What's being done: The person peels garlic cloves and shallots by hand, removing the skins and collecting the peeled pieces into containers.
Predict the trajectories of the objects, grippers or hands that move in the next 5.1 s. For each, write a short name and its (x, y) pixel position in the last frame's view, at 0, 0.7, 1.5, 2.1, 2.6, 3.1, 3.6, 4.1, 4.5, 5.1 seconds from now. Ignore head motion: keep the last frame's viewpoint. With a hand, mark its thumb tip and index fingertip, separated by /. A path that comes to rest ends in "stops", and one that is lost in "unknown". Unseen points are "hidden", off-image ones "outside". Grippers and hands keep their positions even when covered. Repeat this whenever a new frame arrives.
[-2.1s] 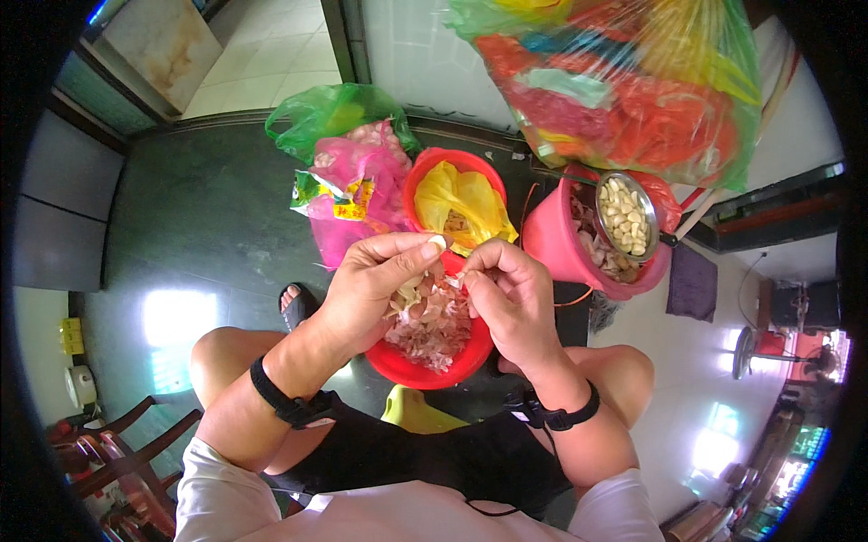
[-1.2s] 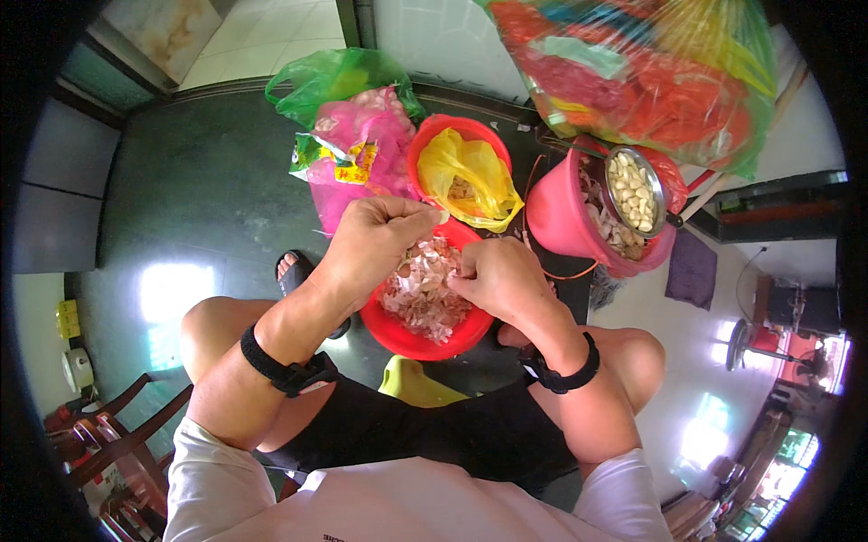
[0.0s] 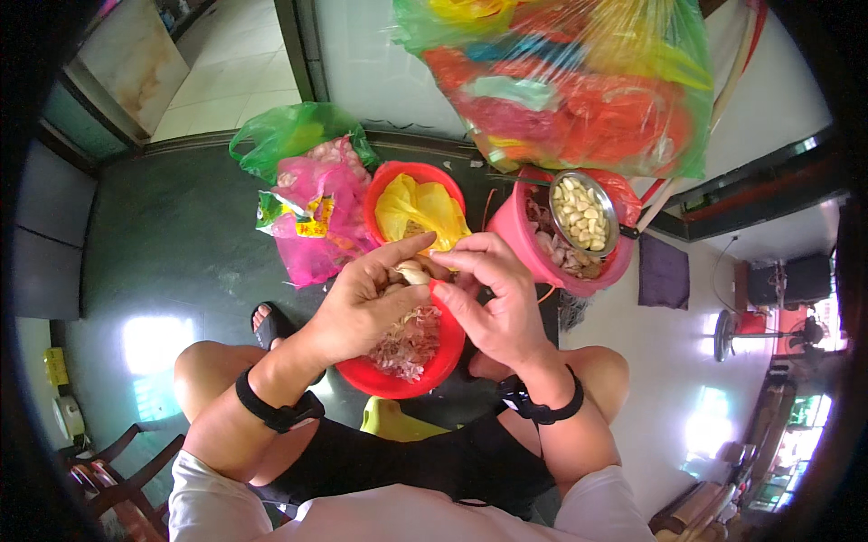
partial garlic bulb with dry stem: (408, 274) (391, 265) (389, 257) (394, 264) (384, 263) (385, 258) (391, 260) (395, 266) (391, 277) (388, 288)
left hand: (425, 288)/(431, 239) (408, 282)/(406, 241) (405, 271)/(402, 246) (405, 279)/(398, 261) (399, 275)/(384, 244) (396, 272)/(394, 247) (402, 268)/(407, 286) (402, 270)/(408, 289) (391, 263)/(407, 286) (397, 253)/(401, 298)
right hand: (446, 281)/(444, 258) (406, 264)/(409, 262) (416, 260)/(413, 250) (415, 267)/(418, 261) (400, 262)/(404, 249) (410, 253)/(409, 241) (406, 265)/(401, 248) (408, 267)/(404, 258) (404, 268)/(399, 258) (383, 291)/(398, 290)

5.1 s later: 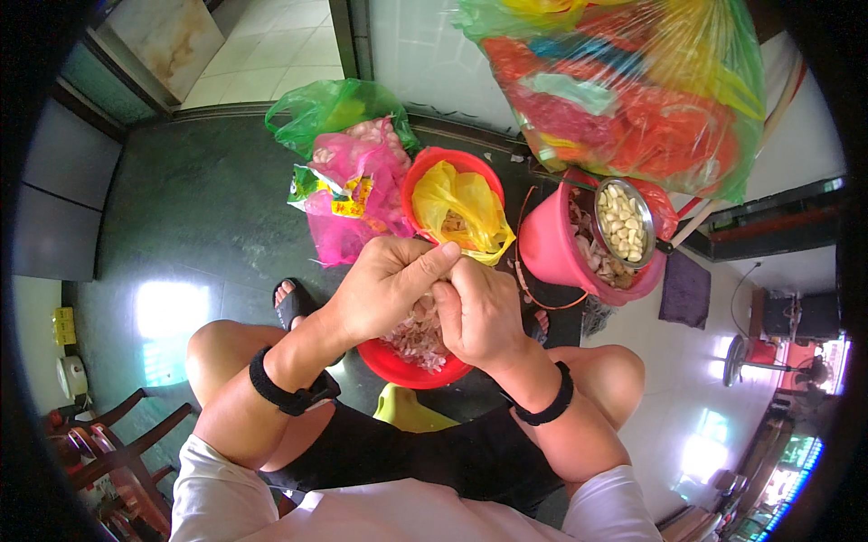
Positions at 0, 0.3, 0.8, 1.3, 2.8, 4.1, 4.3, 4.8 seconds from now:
partial garlic bulb with dry stem: (436, 281) (434, 286) (411, 272) (427, 281) (406, 265) hidden hidden hidden
left hand: (449, 245)/(446, 291) (435, 237)/(442, 288) (412, 215)/(432, 268) (433, 237)/(440, 274) (448, 263)/(451, 246) (428, 279)/(438, 258) (424, 287)/(438, 264) (446, 280)/(453, 253)
right hand: (429, 284)/(445, 283) (444, 281)/(445, 277) (475, 256)/(454, 254) (449, 282)/(458, 260) (467, 262)/(475, 253) (466, 278)/(469, 274) (461, 281)/(464, 278) (461, 273)/(464, 273)

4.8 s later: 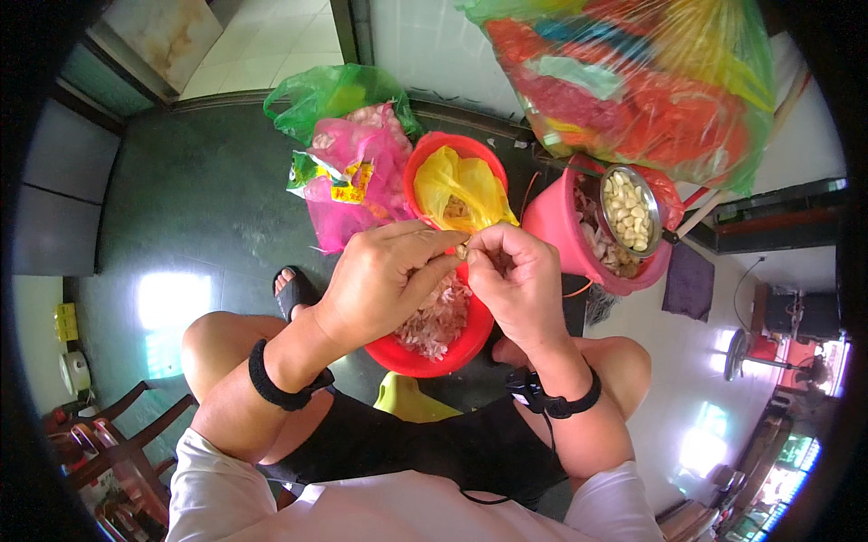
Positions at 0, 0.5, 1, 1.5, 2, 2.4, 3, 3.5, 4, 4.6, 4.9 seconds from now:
partial garlic bulb with dry stem: hidden (411, 244) (411, 253) (409, 254) (410, 255) (407, 266) (407, 266) (412, 270) (408, 271) (409, 260) (410, 263)
garlic clove: (460, 251) (449, 235) (451, 245) (450, 251) (451, 255) (453, 258) (457, 247) (462, 258) (455, 250) stops
left hand: (447, 266)/(455, 238) (453, 256)/(460, 239) (447, 254)/(454, 236) (442, 260)/(449, 247) (452, 247)/(455, 238) (442, 241)/(450, 238) (444, 239)/(438, 235) (447, 245)/(454, 240) (436, 229)/(442, 227) (446, 235)/(437, 240) (446, 233)/(446, 240)
right hand: (463, 259)/(466, 259) (475, 255)/(478, 256) (466, 259)/(463, 233) (467, 250)/(471, 244) (467, 244)/(471, 240) (476, 245)/(481, 227) (474, 254)/(476, 247) (482, 249)/(489, 240) (470, 259)/(476, 245) (471, 252)/(475, 244) (473, 251)/(481, 244)

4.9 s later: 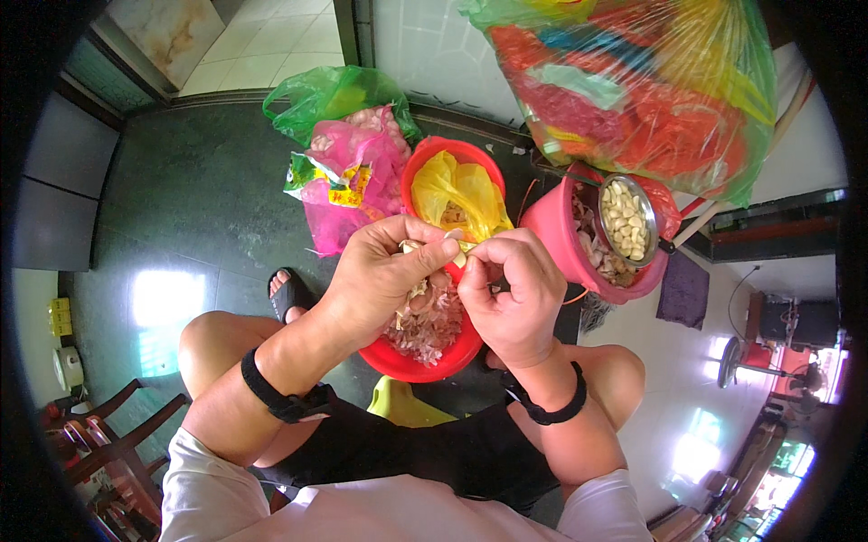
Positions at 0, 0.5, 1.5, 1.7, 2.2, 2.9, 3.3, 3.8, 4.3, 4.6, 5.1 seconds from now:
partial garlic bulb with dry stem: (410, 271) (411, 276) (430, 273) (433, 275) (441, 280) (402, 254) (386, 273) (417, 273) (434, 277) (454, 274) (445, 268)
garlic clove: (460, 257) (456, 254) (451, 249) (454, 250) (461, 251) (449, 237) (434, 240) (463, 258) hidden hidden hidden
left hand: (446, 242)/(445, 249) (444, 238)/(450, 241) (432, 265)/(454, 221) (432, 266)/(458, 234) (436, 267)/(460, 237) (443, 247)/(451, 219) (419, 240)/(438, 219) (453, 252)/(460, 257) (459, 270)/(483, 242) (474, 268)/(491, 237) (457, 284)/(466, 230)
right hand: (472, 260)/(481, 254) (457, 272)/(469, 238) (474, 256)/(477, 251) (472, 258)/(474, 256) (469, 254)/(469, 257) (500, 249)/(488, 253) (465, 281)/(474, 281) (461, 268)/(471, 248) (623, 226)/(639, 215) (500, 278)/(505, 246) (462, 263)/(465, 254)

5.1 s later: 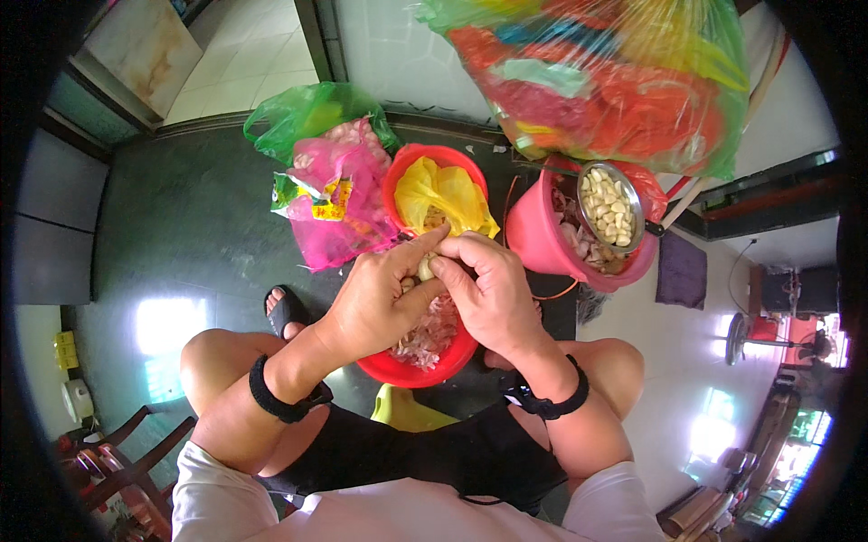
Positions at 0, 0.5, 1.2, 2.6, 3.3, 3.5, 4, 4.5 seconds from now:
partial garlic bulb with dry stem: (420, 272) (388, 250) hidden (389, 258) (394, 267) (395, 271) (398, 277) (393, 272)
curved garlic clove: (429, 266) (448, 239) (436, 249) (435, 236) (438, 250) (440, 255) (439, 254) (439, 247)
left hand: (434, 286)/(439, 233) (423, 260)/(430, 242) (422, 269)/(427, 241) (430, 254)/(435, 232) (420, 264)/(433, 238) (423, 268)/(436, 242) (430, 269)/(436, 252) (428, 259)/(429, 238)
right hand: (435, 265)/(438, 257) (465, 234)/(455, 225) (448, 257)/(451, 249) (457, 238)/(450, 240) (451, 252)/(453, 243) (451, 254)/(454, 248) (444, 246)/(445, 246) (451, 240)/(442, 243)

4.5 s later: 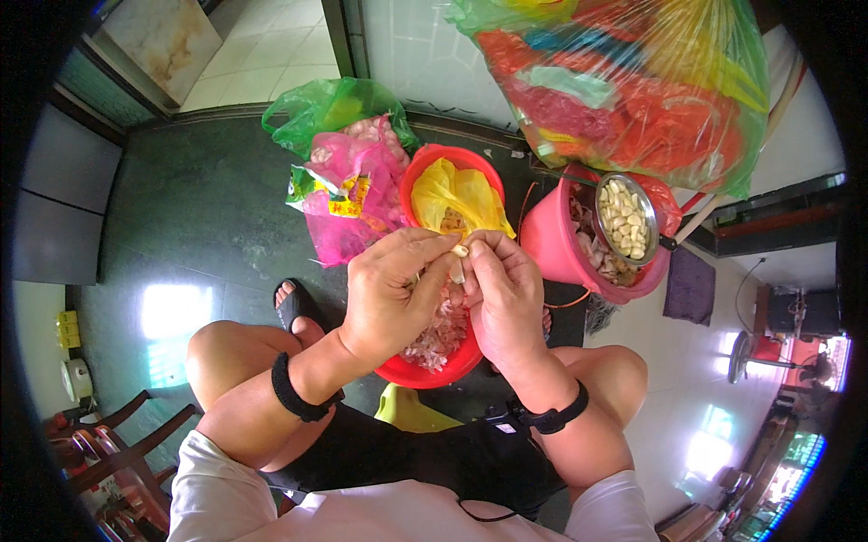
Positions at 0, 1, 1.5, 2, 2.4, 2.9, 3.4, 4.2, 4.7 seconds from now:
partial garlic bulb with dry stem: (413, 274) (403, 262) hidden hidden hidden (401, 285) (401, 259) (395, 287) (387, 294)
curved garlic clove: (460, 251) (444, 237) (456, 254) (446, 243) (438, 234) (442, 237) (448, 243) (428, 250) (425, 260)
left hand: (449, 262)/(451, 241) (440, 250)/(451, 223) (440, 267)/(459, 232) (438, 284)/(462, 247) (434, 235)/(458, 226) (429, 235)/(447, 221) (438, 250)/(447, 234) (412, 246)/(443, 236) (413, 251)/(434, 233)
right hand: (472, 244)/(463, 247) (472, 248)/(473, 240) (470, 256)/(473, 253) (469, 265)/(471, 269) (474, 260)/(471, 265) (459, 258)/(461, 252) (464, 258)/(469, 259) (485, 256)/(479, 259) (455, 303)/(462, 300)

